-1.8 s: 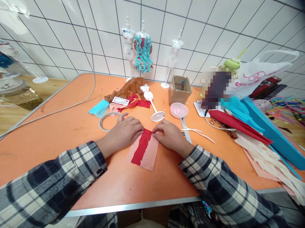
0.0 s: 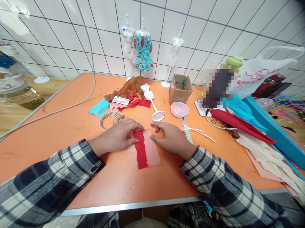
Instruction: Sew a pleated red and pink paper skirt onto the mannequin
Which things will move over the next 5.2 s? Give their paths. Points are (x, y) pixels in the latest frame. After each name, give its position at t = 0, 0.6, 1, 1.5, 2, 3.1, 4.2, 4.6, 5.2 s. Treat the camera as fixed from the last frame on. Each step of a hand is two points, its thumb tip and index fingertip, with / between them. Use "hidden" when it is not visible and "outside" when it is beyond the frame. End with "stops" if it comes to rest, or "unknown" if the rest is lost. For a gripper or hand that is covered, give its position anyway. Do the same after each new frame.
pink crepe paper with red stripe: (144, 148) (143, 151) (141, 152) (141, 161) (136, 156) (140, 155) (136, 156) (135, 156) (134, 151)
left hand: (137, 139)/(142, 133) (136, 135)/(137, 135) (134, 134)/(133, 136) (141, 139)/(141, 138) (139, 134)/(139, 136) (141, 137)/(140, 138) (144, 141)/(143, 142) (143, 139)/(142, 140) (139, 134)/(135, 135)
right hand: (152, 137)/(150, 130) (148, 134)/(147, 133) (149, 134)/(149, 134) (149, 137)/(146, 137) (149, 135)/(148, 136) (148, 135)/(149, 137) (150, 141)/(150, 142) stops

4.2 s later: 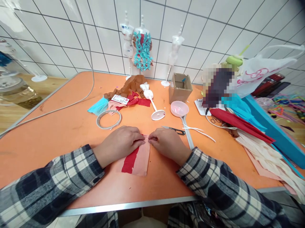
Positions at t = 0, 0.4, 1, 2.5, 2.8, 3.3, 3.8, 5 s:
pink crepe paper with red stripe: (135, 156) (135, 156) (135, 151) (138, 150) (138, 152) (138, 151) (140, 152) (139, 145)
short white tape strip: (193, 128) (193, 128) (193, 128) (193, 128) (193, 128) (193, 128) (193, 128) (184, 126)
left hand: (143, 140)/(142, 142) (142, 138)/(141, 139) (138, 133)/(135, 135) (125, 129)/(123, 130) (140, 136)/(140, 137) (136, 133)/(135, 135) (136, 137)/(136, 135) (137, 129)/(136, 132)
right hand: (149, 140)/(149, 142) (151, 138)/(150, 141) (153, 137)/(151, 141) (154, 136)/(152, 138) (154, 136)/(152, 138) (154, 137)/(152, 137) (153, 136)/(152, 137) (184, 128)/(182, 127)

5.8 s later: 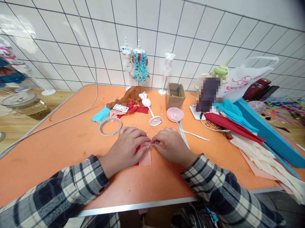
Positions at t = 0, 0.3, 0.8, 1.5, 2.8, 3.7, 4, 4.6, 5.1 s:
short white tape strip: hidden hidden (185, 128) (183, 130) (191, 134) stops
small piece of double-sided tape: hidden hidden (144, 130) (146, 136) (148, 138) (148, 142) stops
left hand: (149, 145)/(151, 142) (146, 145)/(150, 148) (144, 135)/(146, 132) (145, 138)/(147, 139) (149, 139)/(148, 140) (151, 141)/(152, 143) (152, 144)/(153, 146) (152, 142)/(153, 142) (149, 144)/(153, 144)
right hand: (153, 143)/(154, 144) (151, 146)/(152, 147) (181, 124)/(177, 124) (182, 130)/(185, 122) (151, 140)/(147, 140) (152, 142)/(151, 142) (154, 143)/(153, 146) (153, 140)/(151, 142) (153, 142)/(151, 144)

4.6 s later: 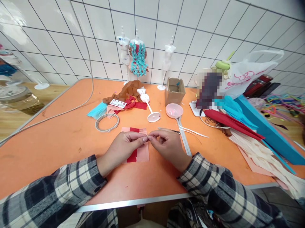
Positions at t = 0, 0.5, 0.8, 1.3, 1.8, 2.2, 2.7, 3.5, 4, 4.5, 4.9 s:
left hand: (149, 139)/(151, 139) (147, 141)/(150, 141) (149, 139)/(151, 141) (149, 139)/(150, 139) (149, 136)/(150, 139) (145, 140)/(146, 145) (146, 141)/(147, 145) (146, 141)/(147, 144) (145, 139)/(148, 142) stops
right hand: (150, 136)/(148, 138) (150, 139)/(149, 140) (150, 137)/(149, 140) (150, 137)/(148, 138) (150, 139)/(146, 139) (150, 140)/(149, 142) (150, 140)/(150, 139) (151, 140)/(151, 141) (176, 105)/(176, 105) (181, 89)/(180, 89) (182, 89)/(181, 88)

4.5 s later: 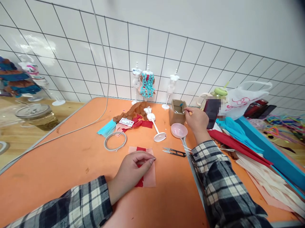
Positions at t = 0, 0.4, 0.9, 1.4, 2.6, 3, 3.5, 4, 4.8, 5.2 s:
small piece of double-sided tape: (155, 159) (155, 159) (156, 160) (155, 157) (152, 153) (151, 152) (151, 153) (149, 154) (150, 152) (153, 151)
left hand: (152, 159)/(156, 162) (153, 160)/(156, 162) (154, 160)/(156, 163) (153, 159)/(156, 160) (151, 153)/(152, 153) (150, 153)/(151, 153) (149, 155)/(151, 154) (147, 154)/(149, 157) (150, 153)/(151, 154) (152, 154)/(154, 151)
right hand: (187, 111)/(184, 110) (187, 111)/(186, 109) (185, 115)/(183, 113) (189, 111)/(188, 102) (154, 155)/(151, 155) (155, 154)/(151, 154) (154, 155)/(150, 154) (153, 157)/(152, 158) (156, 152)/(153, 148) (155, 153)/(152, 151)

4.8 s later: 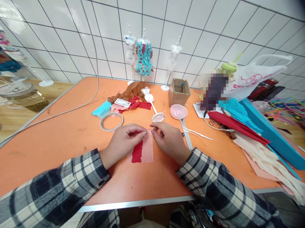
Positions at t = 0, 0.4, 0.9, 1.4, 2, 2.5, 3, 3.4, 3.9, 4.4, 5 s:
small piece of double-sided tape: (147, 132) (150, 131) (155, 126) (150, 134) hidden hidden hidden hidden hidden hidden hidden
left hand: (147, 133)/(148, 134) (148, 133)/(151, 131) (145, 133)/(148, 132) (145, 139)/(148, 136) (145, 140)/(149, 136) (146, 139)/(149, 137) (145, 137)/(146, 137) (145, 136)/(145, 137) (145, 136)/(144, 137) (145, 136)/(143, 137) (141, 136)/(139, 137)
right hand: (153, 132)/(150, 129) (151, 132)/(149, 131) (156, 127)/(153, 129) (153, 133)/(150, 134) (153, 135)/(150, 136) (154, 135)/(149, 136) (152, 137)/(152, 136) (152, 137)/(153, 137) (152, 136)/(152, 138) (155, 136)/(154, 138) (153, 136)/(155, 137)

